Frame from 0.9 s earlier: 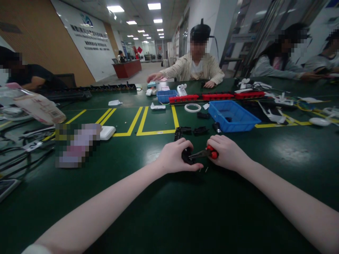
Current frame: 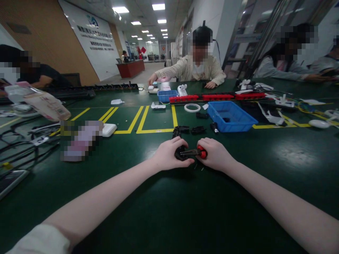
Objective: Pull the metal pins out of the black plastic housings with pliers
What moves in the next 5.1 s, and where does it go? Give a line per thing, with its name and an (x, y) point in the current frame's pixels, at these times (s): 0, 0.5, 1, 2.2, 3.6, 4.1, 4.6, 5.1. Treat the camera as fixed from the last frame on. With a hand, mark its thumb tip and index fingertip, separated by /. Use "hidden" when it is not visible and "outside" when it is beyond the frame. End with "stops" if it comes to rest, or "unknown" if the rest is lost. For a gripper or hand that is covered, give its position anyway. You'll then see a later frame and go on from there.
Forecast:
left hand: (193, 162)/(187, 150) (191, 160)/(188, 148) (189, 160)/(189, 150) (186, 161)/(186, 157) (191, 161)/(185, 159) (192, 164)/(183, 161) (190, 162)/(186, 157) (188, 160)/(186, 155)

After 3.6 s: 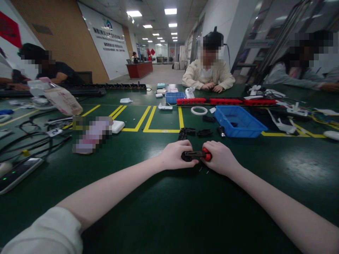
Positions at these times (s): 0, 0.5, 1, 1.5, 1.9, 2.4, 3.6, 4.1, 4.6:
left hand: (197, 163)/(191, 160) (198, 166)/(188, 162) (195, 164)/(192, 159) (193, 162)/(192, 156) (191, 158)/(190, 156) (195, 162)/(191, 155) (199, 162)/(189, 158) stops
right hand: (198, 156)/(204, 153) (198, 156)/(201, 151) (198, 156)/(199, 149) (198, 155)/(199, 148) (199, 155)/(200, 148) (199, 154)/(201, 148) (202, 152)/(203, 144) (199, 155)/(200, 148) (198, 156)/(198, 148)

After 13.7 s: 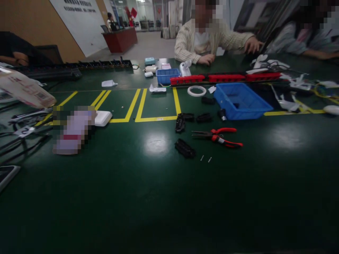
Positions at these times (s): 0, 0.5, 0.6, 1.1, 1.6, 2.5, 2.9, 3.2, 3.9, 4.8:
red-handled needle-nose pliers: (215, 136) (215, 136) (216, 134) (217, 133) (217, 143) (223, 150) (221, 153) (219, 152) (216, 140) (204, 129)
black plastic housing: (185, 149) (185, 149) (185, 149) (185, 149) (182, 149) (177, 157) (178, 156) (177, 154) (183, 153) (182, 149)

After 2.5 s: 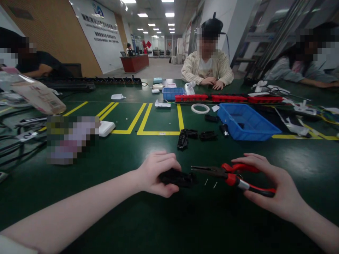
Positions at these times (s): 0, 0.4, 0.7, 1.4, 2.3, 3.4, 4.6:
red-handled needle-nose pliers: (229, 174) (226, 177) (225, 177) (220, 161) (207, 148) (210, 160) (207, 163)
black plastic housing: (176, 178) (177, 177) (177, 174) (183, 173) (183, 169) stops
left hand: (180, 190)/(178, 175) (181, 188)/(179, 175) (182, 186)/(181, 172) (184, 181)/(184, 171) (182, 177)/(182, 168) (186, 179)/(186, 166) (185, 179)/(187, 165)
right hand: (240, 185)/(236, 162) (240, 189)/(233, 164) (239, 189)/(233, 166) (229, 173)/(230, 154) (206, 154)/(204, 143) (209, 153)/(209, 158) (205, 154)/(208, 162)

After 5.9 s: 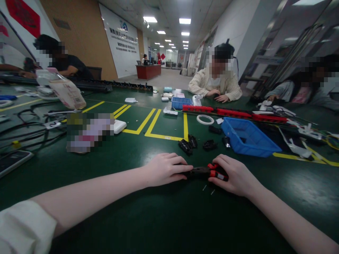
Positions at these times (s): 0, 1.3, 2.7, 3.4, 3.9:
red-handled needle-nose pliers: (212, 171) (211, 170) (203, 175) stops
black plastic housing: (187, 171) (182, 163) (180, 171) stops
left hand: (185, 178)/(192, 169) (183, 178)/(192, 154) (190, 191)/(189, 157) (191, 190)/(189, 163) (192, 194)/(189, 166)
right hand: (209, 178)/(213, 167) (212, 177)/(209, 167) (206, 180)/(201, 167) (207, 180)/(202, 169) (207, 180)/(203, 171)

